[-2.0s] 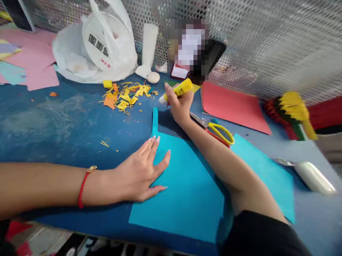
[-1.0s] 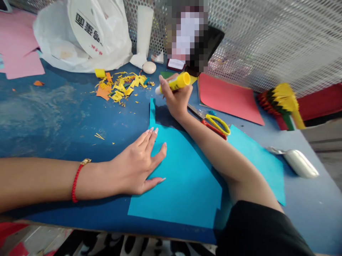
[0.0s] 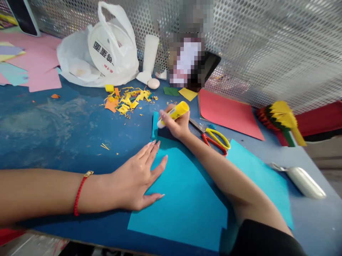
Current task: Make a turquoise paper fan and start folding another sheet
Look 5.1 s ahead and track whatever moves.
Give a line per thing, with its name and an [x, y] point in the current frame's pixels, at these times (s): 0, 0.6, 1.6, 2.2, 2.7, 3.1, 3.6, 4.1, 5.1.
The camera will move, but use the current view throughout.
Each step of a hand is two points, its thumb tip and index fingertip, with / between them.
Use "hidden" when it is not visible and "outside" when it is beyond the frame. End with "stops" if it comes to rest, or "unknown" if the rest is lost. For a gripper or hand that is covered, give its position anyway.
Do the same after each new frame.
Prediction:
yellow glue stick: [174, 114] [164, 100] [166, 92] [174, 100] stops
pleated turquoise paper fan: [155, 129] [155, 129] [160, 129] [154, 127] [154, 123] [154, 108] [153, 113] [148, 113] [152, 118]
left hand: [163, 195]/[168, 158] [161, 202]/[171, 162] [159, 164]/[157, 159] [148, 135]/[152, 116] [146, 121]/[143, 108] [146, 110]/[142, 104] [149, 112]/[147, 106] [149, 108]/[147, 104] [160, 123]/[151, 134]
right hand: [159, 110]/[163, 119] [154, 99]/[157, 101] [162, 105]/[155, 99] [170, 114]/[167, 95] [180, 100]/[173, 105] [162, 111]/[162, 110] [165, 108]/[162, 109] [158, 111]/[159, 116] [153, 122]/[159, 127]

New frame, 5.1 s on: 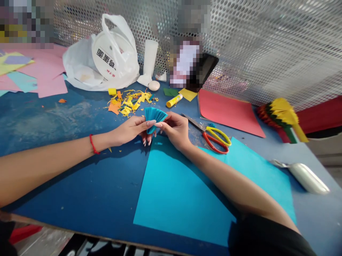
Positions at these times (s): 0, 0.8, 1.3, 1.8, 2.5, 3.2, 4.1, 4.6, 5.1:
pleated turquoise paper fan: [154, 118] [153, 126] [151, 132] [153, 125] [154, 124] [154, 130] [147, 121] [151, 128] [148, 127]
left hand: [161, 123]/[153, 134] [159, 134]/[147, 146] [158, 130]/[138, 146] [157, 121]/[145, 141] [156, 117]/[133, 137] [156, 122]/[147, 124] [157, 123]/[151, 122] [154, 122]/[152, 121] [156, 123]/[149, 132]
right hand: [154, 122]/[161, 127] [153, 130]/[159, 123] [152, 132]/[154, 125] [160, 121]/[163, 126] [160, 119]/[152, 122] [148, 135]/[147, 132] [152, 124]/[154, 138] [152, 125]/[148, 135] [142, 135]/[143, 137]

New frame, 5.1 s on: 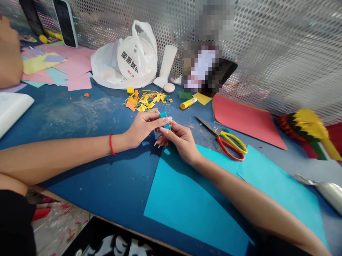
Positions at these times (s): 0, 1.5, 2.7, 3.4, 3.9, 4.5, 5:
left hand: [175, 119]/[165, 128] [163, 110]/[153, 124] [175, 116]/[169, 127] [178, 140]/[172, 137] [178, 137]/[170, 139] stops
right hand: [160, 129]/[158, 133] [160, 127]/[158, 139] [160, 135]/[161, 143] [164, 142]/[161, 149] stops

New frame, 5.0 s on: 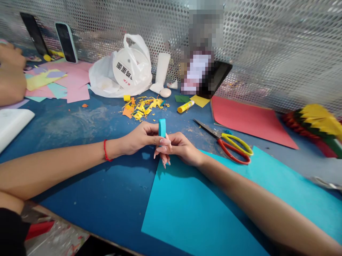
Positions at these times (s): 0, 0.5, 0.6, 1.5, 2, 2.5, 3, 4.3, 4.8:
pleated turquoise paper fan: [162, 131] [163, 131] [162, 131] [163, 132] [161, 130] [161, 127] [169, 135] [158, 124] [161, 120]
left hand: [174, 142]/[167, 145] [174, 144]/[168, 146] [174, 144]/[167, 145] [174, 142]/[168, 147] [172, 143]/[168, 140] [170, 130]/[166, 131] [177, 146]/[157, 147] [159, 109]/[149, 119] [161, 114]/[156, 117]
right hand: [158, 149]/[156, 156] [157, 150]/[156, 157] [157, 150]/[156, 157] [157, 150]/[155, 156] [158, 142]/[158, 149] [166, 131]/[164, 143] [173, 122]/[168, 130] [166, 125]/[166, 128] [164, 128]/[167, 128]

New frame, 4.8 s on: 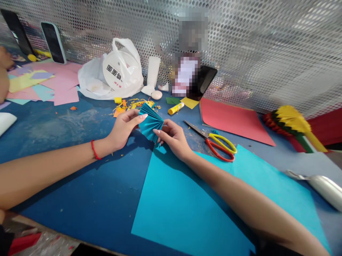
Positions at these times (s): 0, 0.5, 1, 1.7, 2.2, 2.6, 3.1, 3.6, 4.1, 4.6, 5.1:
pleated turquoise paper fan: [150, 122] [139, 167] [139, 167] [139, 167] [139, 167] [139, 167] [140, 167] [160, 143] [164, 139] [159, 129] [150, 127]
left hand: [150, 117]/[146, 119] [155, 125]/[152, 127] [158, 123]/[148, 135] [160, 130]/[148, 143] [158, 129]/[145, 142] [158, 133]/[146, 144] [154, 121]/[136, 139] [153, 118]/[154, 127] [158, 148]/[160, 135] [154, 132]/[153, 124] [145, 127]/[146, 122]
right hand: [153, 130]/[157, 129] [154, 131]/[156, 133] [152, 130]/[153, 136] [152, 135]/[154, 146] [148, 139]/[153, 147] [147, 147]/[151, 149] [140, 192]/[130, 169] [158, 128]/[158, 125] [168, 122]/[170, 121] [173, 116]/[169, 117] [166, 118]/[165, 120]

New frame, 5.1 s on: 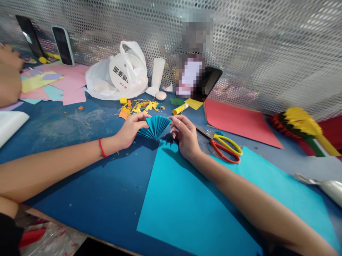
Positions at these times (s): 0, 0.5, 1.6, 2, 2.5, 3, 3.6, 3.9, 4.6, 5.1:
pleated turquoise paper fan: [155, 127] [155, 135] [155, 130] [155, 130] [157, 129] [156, 129] [157, 129] [158, 125] [154, 116] [160, 115]
left hand: [150, 127]/[150, 122] [156, 129]/[153, 129] [152, 127]/[147, 124] [150, 126]/[146, 123] [158, 134]/[152, 123] [157, 126]/[151, 123] [161, 130]/[154, 127] [158, 120]/[151, 123] [151, 109]/[143, 112] [160, 123]/[149, 108]
right hand: [171, 118]/[170, 120] [159, 132]/[162, 126] [163, 128]/[165, 122] [164, 128]/[166, 121] [163, 127]/[166, 120] [164, 127]/[166, 120] [164, 126]/[168, 119] [167, 123]/[170, 116] [160, 128]/[164, 128] [167, 121]/[171, 122]

